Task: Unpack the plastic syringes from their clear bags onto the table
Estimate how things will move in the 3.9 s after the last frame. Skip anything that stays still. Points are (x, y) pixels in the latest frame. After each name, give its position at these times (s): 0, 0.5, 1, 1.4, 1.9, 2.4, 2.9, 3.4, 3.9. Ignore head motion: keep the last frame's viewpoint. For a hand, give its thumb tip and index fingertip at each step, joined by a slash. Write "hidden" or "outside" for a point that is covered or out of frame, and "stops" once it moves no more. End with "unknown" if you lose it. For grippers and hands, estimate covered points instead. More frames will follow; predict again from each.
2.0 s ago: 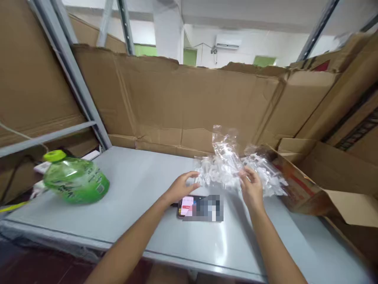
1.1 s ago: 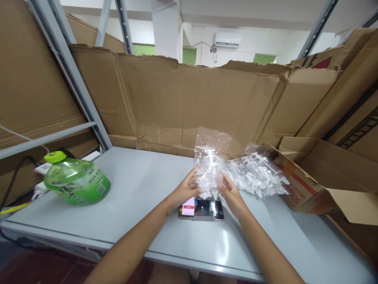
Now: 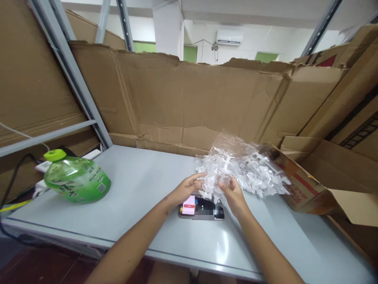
clear plastic bag: (221, 164) (221, 164) (232, 162) (214, 183) (213, 200) (216, 209) (211, 207) (213, 217) (211, 219)
plastic syringe with spring plunger: (219, 170) (218, 170) (230, 167) (217, 181) (212, 199) (216, 205) (217, 210) (217, 218) (216, 218)
bunch of small white plastic nozzles: (213, 188) (212, 188) (227, 189) (223, 209) (227, 225) (228, 228) (230, 231) (233, 239) (233, 241)
left hand: (203, 183)/(208, 175) (203, 183)/(208, 175) (201, 180)/(204, 173) (195, 178)/(198, 172) (190, 172)/(192, 167) (191, 179)/(189, 185) (194, 196)/(199, 196) (195, 214)/(204, 209) (203, 212)/(211, 208)
right hand: (220, 181)/(221, 174) (220, 182)/(221, 173) (227, 178)/(228, 170) (221, 190)/(220, 182) (222, 210)/(214, 199) (222, 215)/(213, 200) (227, 225)/(214, 203) (230, 233)/(213, 210) (229, 229)/(214, 207)

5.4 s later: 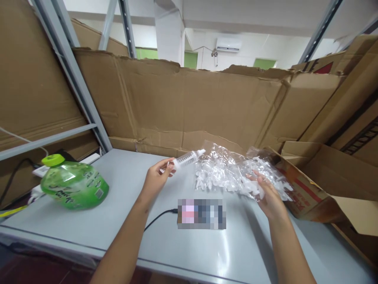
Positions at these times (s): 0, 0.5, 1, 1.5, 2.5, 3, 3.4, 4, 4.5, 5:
clear plastic bag: (235, 170) (235, 167) (235, 168) (233, 169) (226, 173) (221, 182) (227, 177) (229, 178) (231, 174) (233, 173)
plastic syringe with spring plunger: (184, 161) (173, 181) (169, 185) stops
smartphone: (201, 214) (201, 214) (201, 214) (202, 214) (202, 236) stops
bunch of small white plastic nozzles: (253, 188) (254, 186) (252, 186) (250, 186) (242, 188) (235, 193) (244, 186) (234, 182) (232, 181) (222, 187)
left hand: (174, 165)/(174, 160) (160, 179)/(163, 180) (164, 175)/(166, 174) (208, 203)/(209, 200) (203, 180)/(206, 178) (188, 169)/(201, 178) (195, 188)/(208, 183) (199, 187)/(209, 178) stops
right hand: (257, 177)/(253, 172) (260, 176)/(258, 173) (260, 176)/(258, 174) (257, 176)/(254, 175) (248, 178)/(245, 176) (242, 183)/(237, 180) (262, 178)/(243, 171) (240, 183)/(236, 177) (246, 179)/(242, 168) (233, 187)/(230, 174)

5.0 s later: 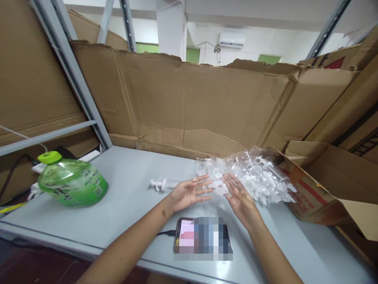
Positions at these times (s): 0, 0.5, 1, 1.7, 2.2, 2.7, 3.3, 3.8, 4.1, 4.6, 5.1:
clear plastic bag: (235, 174) (234, 176) (233, 177) (235, 174) (230, 175) (234, 174) (236, 174) (236, 174) (226, 179) (210, 221) (210, 229)
bunch of small white plastic nozzles: (223, 187) (221, 187) (226, 187) (229, 186) (216, 192) (208, 199) (200, 206) stops
left hand: (198, 184)/(209, 177) (200, 187)/(210, 180) (198, 201)/(207, 198) (203, 191)/(206, 185) (201, 186)/(211, 180) (204, 188)/(209, 189) (205, 193)/(208, 191) (199, 179)/(196, 168) (199, 180)/(196, 179) (198, 176)/(200, 180) (202, 182)/(200, 188)
right hand: (235, 187)/(232, 174) (228, 188)/(230, 174) (232, 186)/(234, 174) (240, 183)/(242, 170) (232, 187)/(231, 172) (236, 184)/(234, 172) (240, 182)/(239, 172) (246, 181)/(243, 169) (240, 182)/(236, 172) (225, 196)/(219, 185) (229, 186)/(224, 189)

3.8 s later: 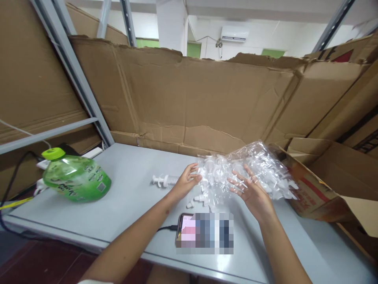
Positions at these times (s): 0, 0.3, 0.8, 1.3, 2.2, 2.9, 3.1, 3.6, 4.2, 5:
clear plastic bag: (237, 171) (227, 176) (212, 217) (212, 224) (216, 224) (212, 225) (212, 224) (218, 202) (215, 179) (221, 168)
left hand: (200, 175)/(198, 165) (200, 176)/(197, 176) (200, 173)/(201, 177) (203, 179)/(201, 184) (203, 180)/(200, 185) (201, 176)/(198, 180) (199, 174)/(196, 177) (202, 178)/(203, 183) (200, 175)/(200, 179) (200, 177)/(199, 182)
right hand: (247, 178)/(245, 166) (242, 179)/(238, 169) (226, 193)/(220, 182) (231, 183)/(225, 185) (236, 180)/(236, 185) (230, 183)/(229, 183) (226, 187)/(228, 192) (230, 183)/(227, 181) (227, 185)/(225, 188) (229, 184)/(230, 175)

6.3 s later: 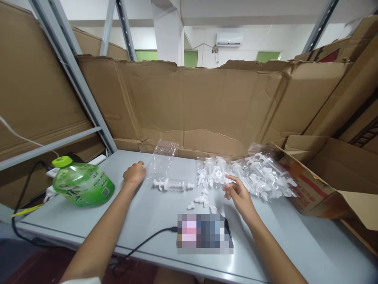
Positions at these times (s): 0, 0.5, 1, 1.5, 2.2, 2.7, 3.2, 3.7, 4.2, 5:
clear plastic bag: (161, 162) (153, 174) stops
plastic syringe with spring plunger: (173, 185) (177, 185) (199, 185) (216, 182) (218, 180) (210, 179) (210, 187) (209, 189) (213, 186) (213, 186)
left hand: (147, 168)/(146, 166) (174, 193)/(178, 183) (196, 193)/(201, 179) (210, 196)/(211, 179) (215, 196)/(217, 180) (197, 175)/(199, 167) (200, 186)/(201, 184) (197, 181)/(195, 189) (200, 185)/(200, 187) (201, 187)/(201, 182)
right hand: (228, 184)/(226, 178) (225, 186)/(223, 181) (221, 190)/(219, 176) (232, 181)/(226, 178) (218, 199)/(212, 184) (221, 196)/(219, 180) (218, 202)/(215, 185) (218, 202)/(213, 185) (221, 200)/(217, 184) (222, 199)/(218, 183)

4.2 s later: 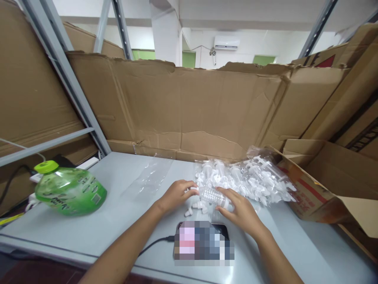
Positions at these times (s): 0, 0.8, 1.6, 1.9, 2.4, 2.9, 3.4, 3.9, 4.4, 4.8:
plastic syringe with spring plunger: (213, 196) (214, 196) (218, 191) (219, 189) (210, 195) (211, 195) (215, 191) (241, 181) (223, 193) (217, 192)
bunch of small white plastic nozzles: (198, 209) (198, 209) (198, 209) (198, 209) (198, 214) (201, 215) stops
left hand: (198, 191)/(198, 192) (199, 193)/(199, 188) (194, 185)/(191, 190) (193, 205)/(197, 201) (199, 201)/(206, 201) (202, 203)/(209, 201) (200, 200)/(206, 201) (208, 207)/(212, 196) (208, 205)/(209, 187) (205, 202)/(204, 186)
right hand: (220, 207)/(215, 190) (221, 206)/(217, 188) (224, 200)/(222, 184) (222, 198)/(222, 186) (214, 204)/(211, 195) (215, 202)/(211, 192) (218, 198)/(215, 190) (242, 189)/(234, 176) (224, 200)/(224, 185) (227, 197)/(228, 178)

